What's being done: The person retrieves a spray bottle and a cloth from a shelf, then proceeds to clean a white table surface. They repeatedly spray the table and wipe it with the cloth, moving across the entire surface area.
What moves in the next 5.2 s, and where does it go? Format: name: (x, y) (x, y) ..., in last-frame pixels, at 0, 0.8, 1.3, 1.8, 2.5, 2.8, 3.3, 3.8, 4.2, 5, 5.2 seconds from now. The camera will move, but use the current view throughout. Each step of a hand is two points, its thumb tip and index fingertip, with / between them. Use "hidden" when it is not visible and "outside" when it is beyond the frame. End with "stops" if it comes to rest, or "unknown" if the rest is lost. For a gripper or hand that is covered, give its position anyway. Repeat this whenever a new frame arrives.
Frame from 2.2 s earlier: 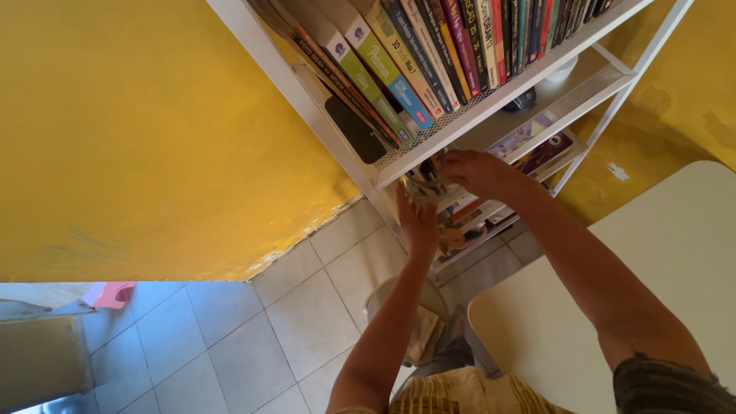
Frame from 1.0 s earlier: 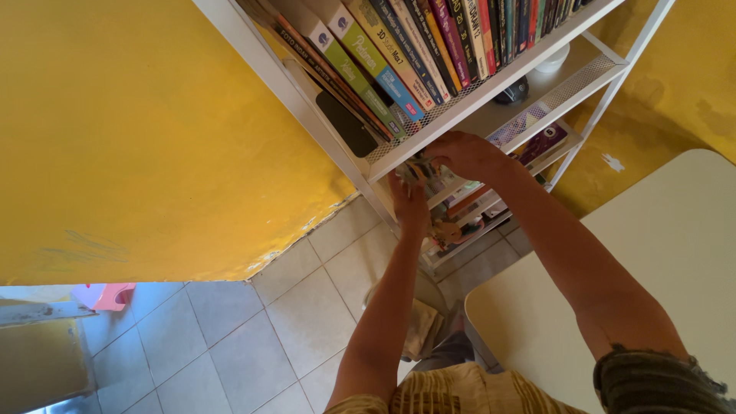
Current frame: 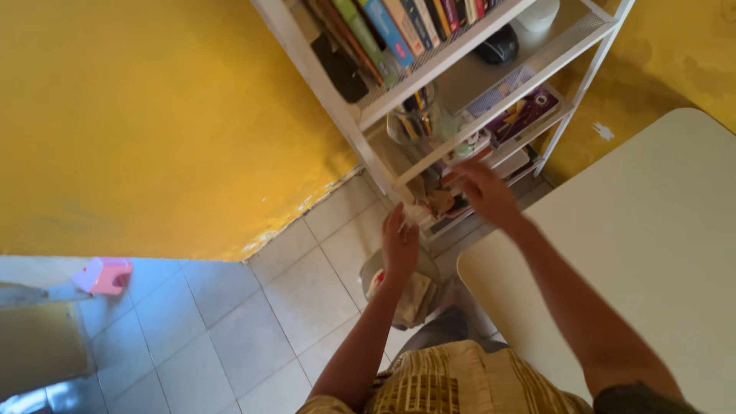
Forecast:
white spray bottle with red nozzle: (377, 282) (377, 282) (379, 292) (379, 307) (533, 352) (579, 329) (586, 313) (585, 304) (591, 304) (577, 313) (577, 313)
folded off-white cloth: (414, 299) (414, 299) (414, 301) (440, 375) outside outside outside (637, 412) (693, 384) outside outside
left hand: (414, 226)/(401, 204) (387, 320)/(357, 309) (381, 300)/(364, 291) (377, 302)/(368, 299) (542, 353)/(530, 342) (593, 323)/(572, 320) (601, 309)/(581, 309) (601, 301)/(579, 299) (606, 300)/(585, 299) (582, 313)/(569, 304) (581, 313)/(568, 306)
right hand: (461, 183)/(455, 166) (433, 329)/(438, 315) (412, 310)/(446, 290) (443, 360)/(451, 340) (582, 401)/(649, 399) (620, 407)/(641, 373) outside (588, 381)/(577, 363) (634, 376)/(643, 354) (714, 411)/(727, 388) outside

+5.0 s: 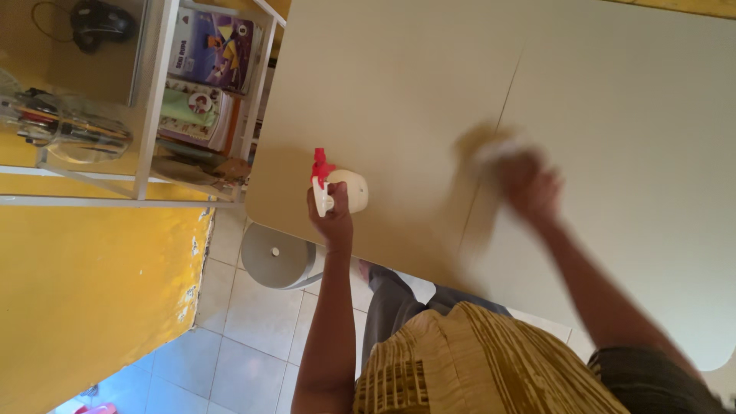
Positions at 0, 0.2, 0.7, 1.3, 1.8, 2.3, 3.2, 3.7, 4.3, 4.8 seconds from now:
white spray bottle with red nozzle: (339, 189) (339, 189) (338, 186) (341, 174) (286, 177) (272, 204) (333, 201) (358, 204) (361, 205) (323, 172)
folded off-white cloth: (501, 156) (428, 267) (562, 103) (526, 78) (367, 228) (440, 16) (472, 121) (464, 131) stops
left hand: (341, 186)/(331, 187) (340, 187)/(332, 189) (339, 183)/(329, 183) (358, 177)/(332, 159) (283, 171)/(284, 163) (270, 190)/(270, 177) (352, 181)/(351, 175) (378, 183)/(367, 191) (378, 182)/(372, 188) (331, 148)/(325, 143)
right hand: (512, 180)/(510, 157) (452, 274)/(436, 259) (554, 142)/(553, 118) (510, 108)/(506, 83) (392, 241)/(373, 234) (429, 38)/(441, 15) (479, 155)/(479, 130) (451, 161)/(462, 136) stops

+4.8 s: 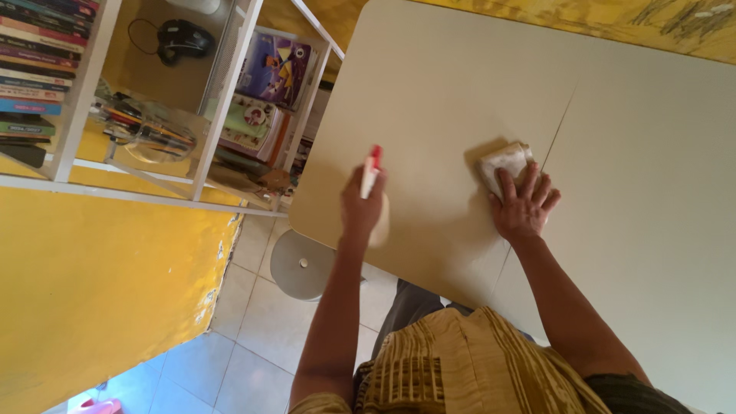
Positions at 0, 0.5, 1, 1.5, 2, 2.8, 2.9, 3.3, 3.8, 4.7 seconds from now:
white spray bottle with red nozzle: (374, 195) (342, 169) (334, 172) stops
folded off-white cloth: (505, 166) (508, 166) (395, 248) (434, 166) (485, 150) (489, 152) (504, 116) (478, 164) (507, 119) (494, 126)
left hand: (382, 172)/(376, 167) (348, 154)/(331, 141) (374, 220)/(359, 210) (396, 217)/(388, 199) (420, 188)/(402, 166) stops
right hand: (493, 196)/(502, 172) (494, 196)/(504, 171) (410, 272)/(393, 256) (447, 195)/(434, 177) (496, 182)/(491, 159) (512, 185)/(499, 161) (517, 150)/(512, 124) (498, 196)/(485, 180) (527, 152)/(517, 129) (517, 157)/(502, 138)

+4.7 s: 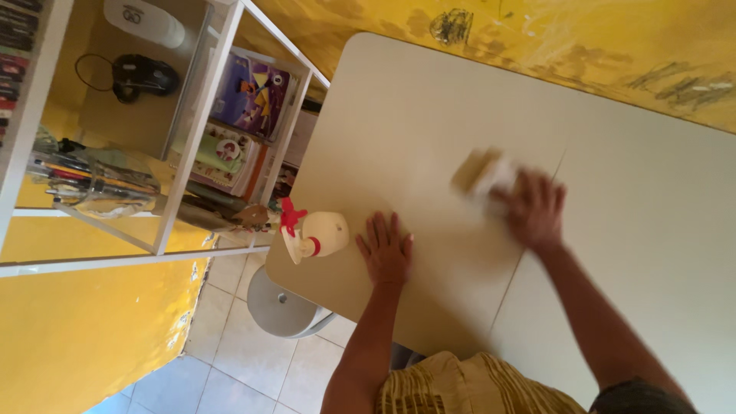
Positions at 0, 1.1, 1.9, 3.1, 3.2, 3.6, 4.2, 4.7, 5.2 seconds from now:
white spray bottle with red nozzle: (316, 233) (316, 233) (323, 228) (309, 230) (303, 216) (297, 210) (306, 222) stops
folded off-white cloth: (486, 177) (477, 225) (414, 248) (475, 185) (473, 184) (474, 183) (387, 195) (407, 130) (427, 185)
left hand: (411, 237)/(392, 214) (399, 243)/(392, 229) (332, 215)/(315, 192) (322, 207)/(316, 193) (313, 197)/(306, 183) (321, 212)/(297, 183) (362, 252)/(355, 238) (376, 236)/(368, 215) (374, 236)/(366, 214)
right hand: (509, 211)/(495, 191) (498, 255)/(483, 236) (436, 277)/(420, 259) (470, 214)/(472, 190) (469, 213)/(472, 191) (469, 212)/(471, 190) (409, 222)/(394, 202) (427, 159)/(412, 140) (448, 218)/(435, 194)

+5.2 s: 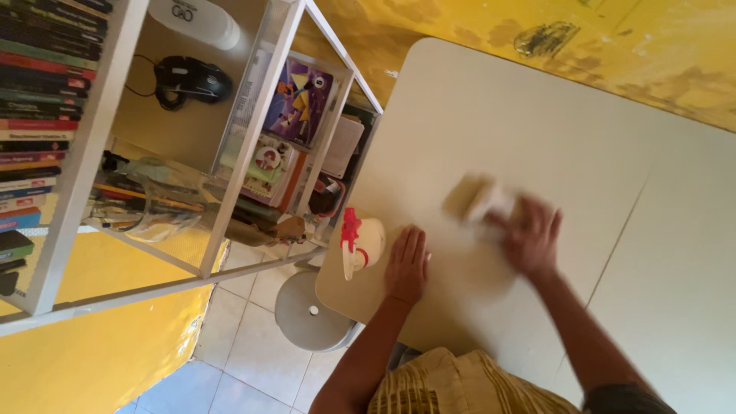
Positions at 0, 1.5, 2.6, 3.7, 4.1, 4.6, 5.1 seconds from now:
folded off-white cloth: (482, 202) (453, 211) (488, 222) (542, 213) (485, 352) (569, 216) (537, 345)
left hand: (427, 254)/(420, 232) (430, 250)/(423, 228) (429, 253)/(422, 231) (427, 259)/(422, 236) (428, 259)/(423, 238) (430, 257)/(424, 236) (448, 253)/(439, 232)
right hand: (503, 237)/(491, 213) (468, 229)/(449, 216) (513, 258)/(498, 233) (541, 250)/(537, 222) (496, 375)/(477, 356) (563, 250)/(563, 225) (553, 384)/(542, 358)

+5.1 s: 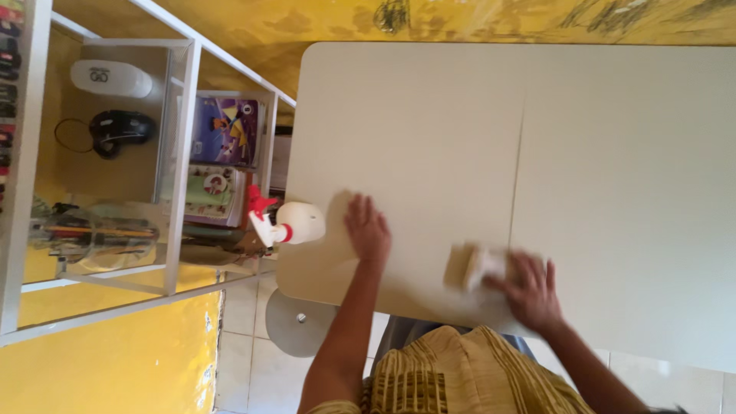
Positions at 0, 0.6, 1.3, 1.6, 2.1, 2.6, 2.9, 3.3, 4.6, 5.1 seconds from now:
folded off-white cloth: (478, 268) (488, 216) (550, 62) (496, 183) (500, 118) (481, 201) (505, 240) (535, 90) (533, 264) (563, 74)
left hand: (382, 213)/(369, 197) (443, 195)/(425, 175) stops
right hand: (501, 298)/(484, 277) (522, 240)/(501, 225) (561, 90)/(547, 68) (530, 200)/(506, 190) (528, 143)/(513, 126) (502, 226)/(485, 209) (530, 253)/(509, 236) (547, 119)/(540, 99) (548, 280)/(532, 268) (565, 105)/(559, 83)

